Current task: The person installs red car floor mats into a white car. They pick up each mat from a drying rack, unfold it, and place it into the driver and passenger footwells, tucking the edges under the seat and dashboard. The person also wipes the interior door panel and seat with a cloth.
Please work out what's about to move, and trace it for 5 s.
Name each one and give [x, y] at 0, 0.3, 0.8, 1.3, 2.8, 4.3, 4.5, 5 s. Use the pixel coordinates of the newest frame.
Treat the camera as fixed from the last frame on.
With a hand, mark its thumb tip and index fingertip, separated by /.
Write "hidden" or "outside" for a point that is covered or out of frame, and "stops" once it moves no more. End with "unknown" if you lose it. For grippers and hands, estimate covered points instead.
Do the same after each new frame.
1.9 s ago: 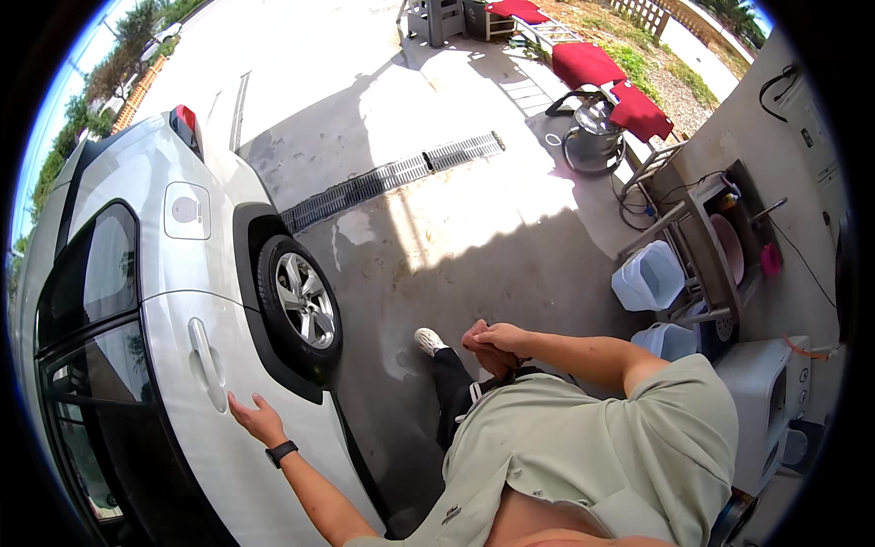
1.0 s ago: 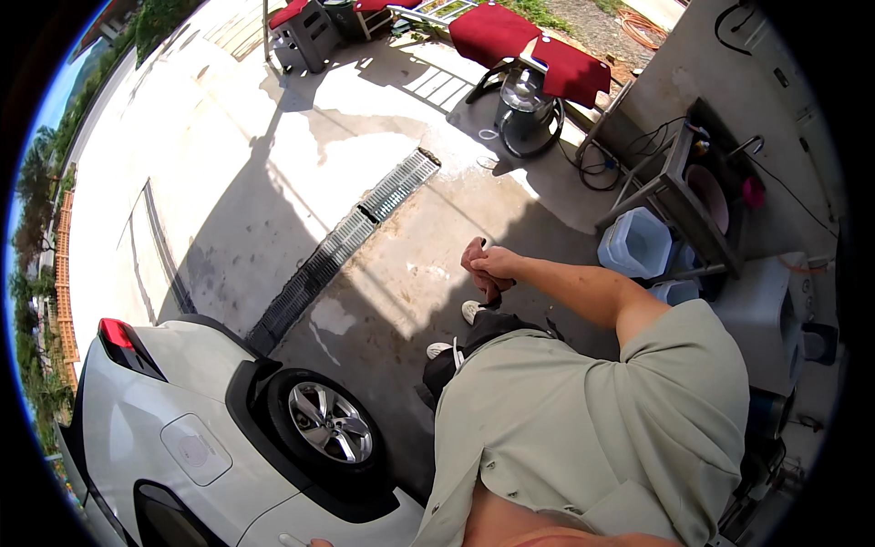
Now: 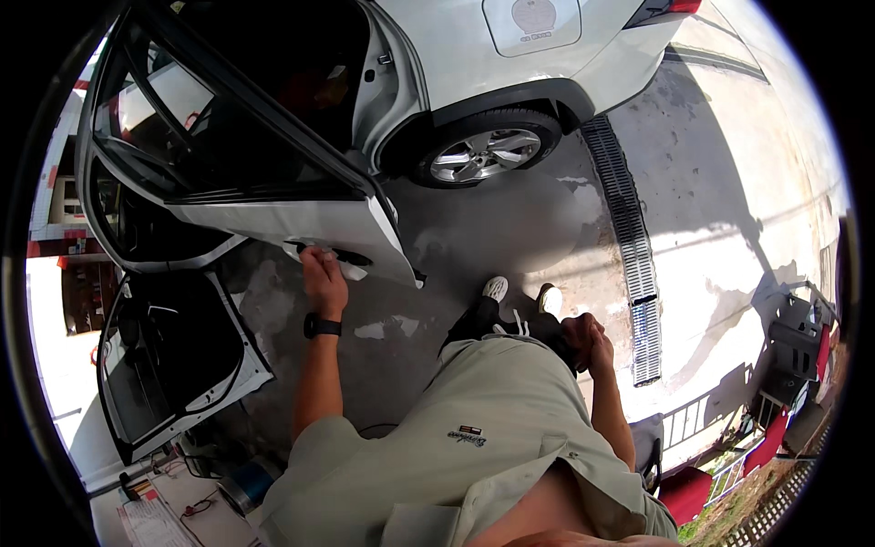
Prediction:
white rear car door: [246, 175] [225, 320] [248, 343] [253, 345] [254, 148] stops
pink and grey cloth: [582, 339] [595, 290] [483, 227] [397, 245] [297, 148] [303, 174] [282, 174] [311, 146]
small cardboard box: hidden hidden [325, 93] [325, 93] [343, 66] stops
left hand: [329, 254]/[322, 253] [304, 426]/[293, 414] [305, 474]/[286, 466] [306, 506]/[291, 503] [305, 140]/[301, 142] [299, 167]/[294, 171] [289, 162]/[284, 168] [317, 143]/[310, 139]
right hand: [595, 326]/[585, 324] [603, 284]/[596, 289] [500, 235]/[501, 236] [380, 236]/[399, 238] [346, 75]/[349, 56] [314, 88]/[313, 79] stops

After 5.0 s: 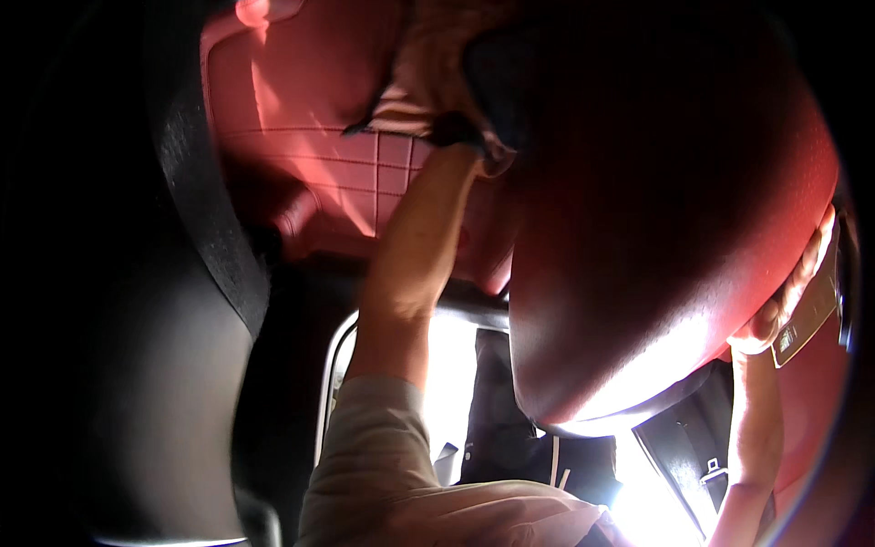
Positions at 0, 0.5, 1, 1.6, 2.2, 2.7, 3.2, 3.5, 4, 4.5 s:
pink and grey cloth: [451, 82] [449, 246] [450, 212] [376, 177] [370, 169] [331, 158] [417, 209] [475, 281] [415, 262] [555, 382]
left hand: [480, 87]/[451, 45] [442, 240]/[404, 209] [474, 264]/[438, 235] [315, 204]/[296, 178] [301, 188]/[292, 182] [304, 208]/[302, 191] [448, 250]/[441, 236] [491, 333]/[482, 325] [415, 297]/[405, 268] [533, 408]/[537, 401]
right hand: [773, 299]/[817, 228] [773, 298]/[805, 209] [772, 296]/[802, 199] [774, 285]/[807, 207] [773, 294]/[809, 232] [762, 298]/[807, 223] [772, 283]/[808, 206] [780, 268]/[796, 210] unknown

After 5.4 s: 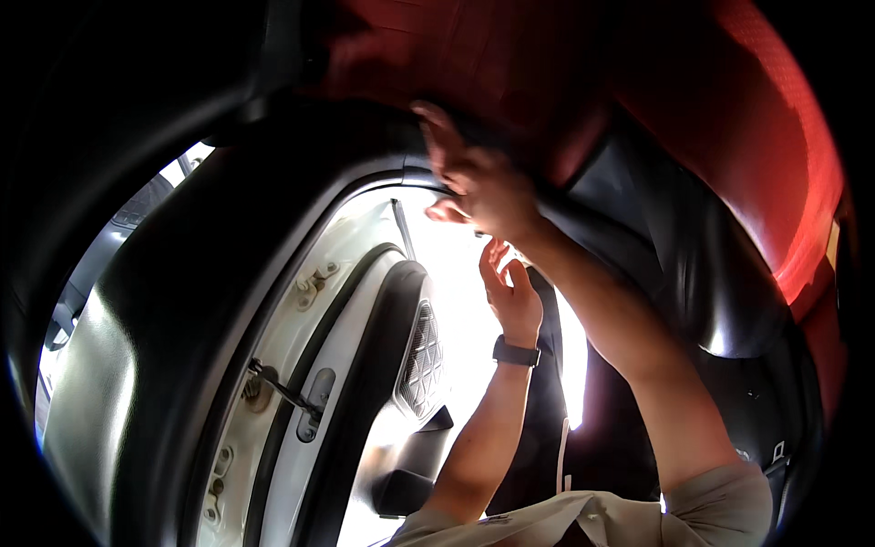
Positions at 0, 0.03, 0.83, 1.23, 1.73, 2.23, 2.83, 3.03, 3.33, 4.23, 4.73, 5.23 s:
pink and grey cloth: [451, 164] [461, 157] [489, 81] [544, 352] [550, 240] [587, 211] [413, 68] [368, 55] [382, 63] [389, 76] [378, 65] [417, 134]
left hand: [515, 257]/[495, 238] [508, 250]/[487, 231] [493, 158]/[472, 134] [485, 159]/[473, 136] [492, 161]/[478, 137] [488, 161]/[480, 142] [507, 168]/[477, 147] [503, 171]/[471, 145] [505, 174]/[465, 146] [504, 167]/[482, 144] [519, 169]/[481, 140] [496, 168]/[474, 152]
right hand: [447, 189]/[445, 163] [462, 174]/[462, 156] [491, 133]/[485, 132] [550, 359]/[543, 355] [557, 239]/[550, 213] [534, 206]/[538, 208] [400, 44]/[400, 39] [350, 44]/[359, 25] [361, 40]/[361, 35] [362, 60]/[346, 61] [359, 29]/[358, 17] [402, 139]/[397, 135]

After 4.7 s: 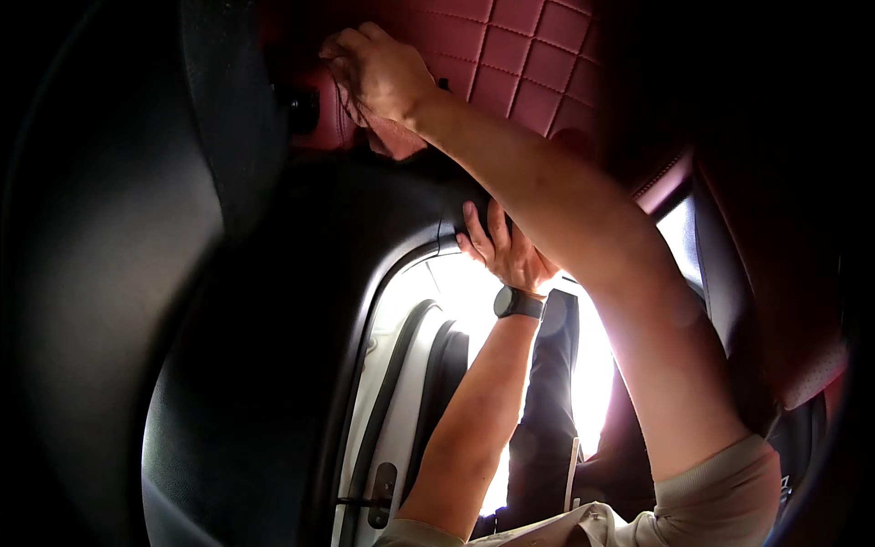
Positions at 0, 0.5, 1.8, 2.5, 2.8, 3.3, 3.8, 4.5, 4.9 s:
pink and grey cloth: [376, 109] [440, 206] [621, 361] [615, 325] [586, 354] [589, 364] [685, 252] [692, 304] [710, 279]
left hand: [555, 225]/[510, 190] [529, 224]/[503, 202] [615, 343]/[617, 317] [624, 308]/[634, 267] [584, 341]/[590, 300] [618, 341]/[629, 292] [716, 219]/[712, 176] [718, 297]/[721, 256] [708, 257]/[709, 216]
right hand: [344, 67]/[338, 49] [423, 216]/[416, 209] [616, 444]/[609, 427] unknown

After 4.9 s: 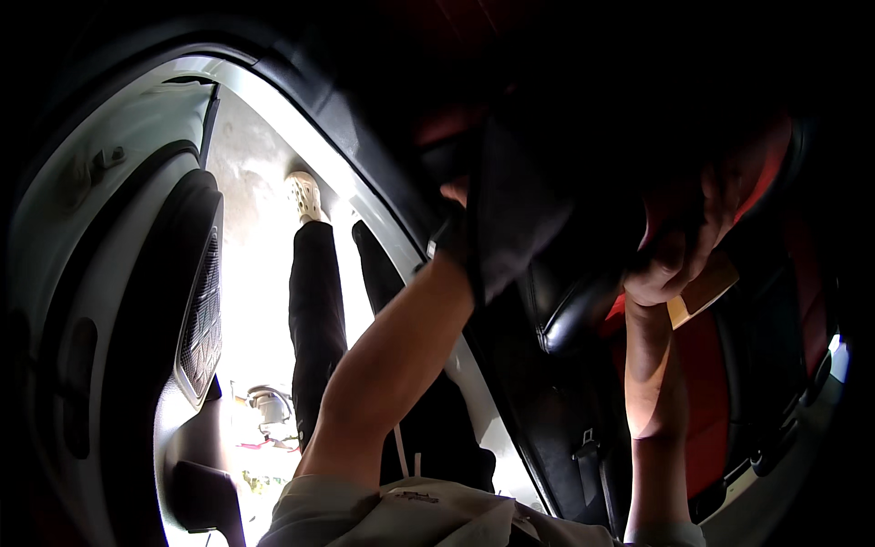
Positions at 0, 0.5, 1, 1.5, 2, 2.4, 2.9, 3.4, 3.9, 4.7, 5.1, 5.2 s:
pink and grey cloth: [513, 205] [510, 124] [445, 415] [345, 463] [327, 508] [348, 498] [344, 496] [335, 478] [336, 477] [343, 477] [356, 472] [364, 472]
left hand: [521, 178]/[524, 157] [507, 146]/[511, 131] [447, 401]/[458, 389] [366, 478]/[367, 465] [346, 530]/[345, 523] [349, 539]/[345, 535] [352, 511]/[342, 508] [354, 485]/[346, 481] [341, 480]/[338, 475] [344, 479]/[345, 475] [360, 474]/[363, 471] [369, 474]/[372, 471]
right hand: [675, 234]/[704, 167] [671, 221]/[696, 156] [664, 198]/[691, 149] [374, 420]/[376, 381] [326, 488]/[320, 468] [354, 470]/[341, 458] [306, 491]/[305, 488] [309, 471]/[312, 469] [295, 463]/[297, 462] [286, 449]/[287, 449] [301, 451]/[301, 451] [311, 454]/[312, 454]

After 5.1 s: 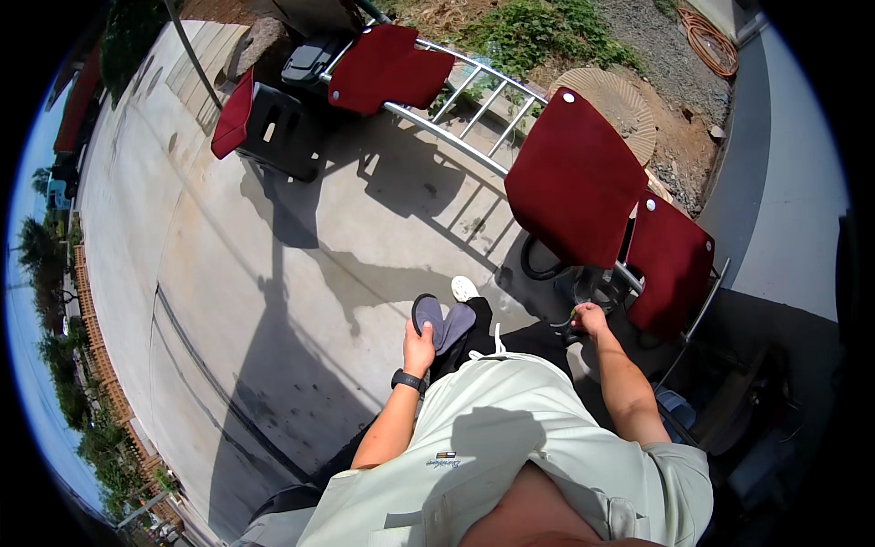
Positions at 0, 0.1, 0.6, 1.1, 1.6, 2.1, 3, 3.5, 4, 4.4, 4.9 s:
pink and grey cloth: [440, 323] [415, 316] [377, 320] [405, 283] [373, 268] [410, 497] hidden hidden outside outside outside
red notched floor mat: [387, 70] [387, 70] [387, 70] [377, 76] [250, 103] [341, 444] outside outside outside outside outside
left hand: [426, 323]/[419, 318] [397, 315]/[390, 310] [368, 329]/[353, 328] [404, 290]/[389, 291] [373, 275]/[350, 287] [381, 464]/[372, 502] outside outside outside outside outside
right hand: [573, 305]/[573, 308] [553, 282]/[553, 284] [450, 122]/[453, 125] [440, 98]/[451, 100] [293, 131]/[288, 118] [291, 422]/[288, 429] outside outside outside outside outside

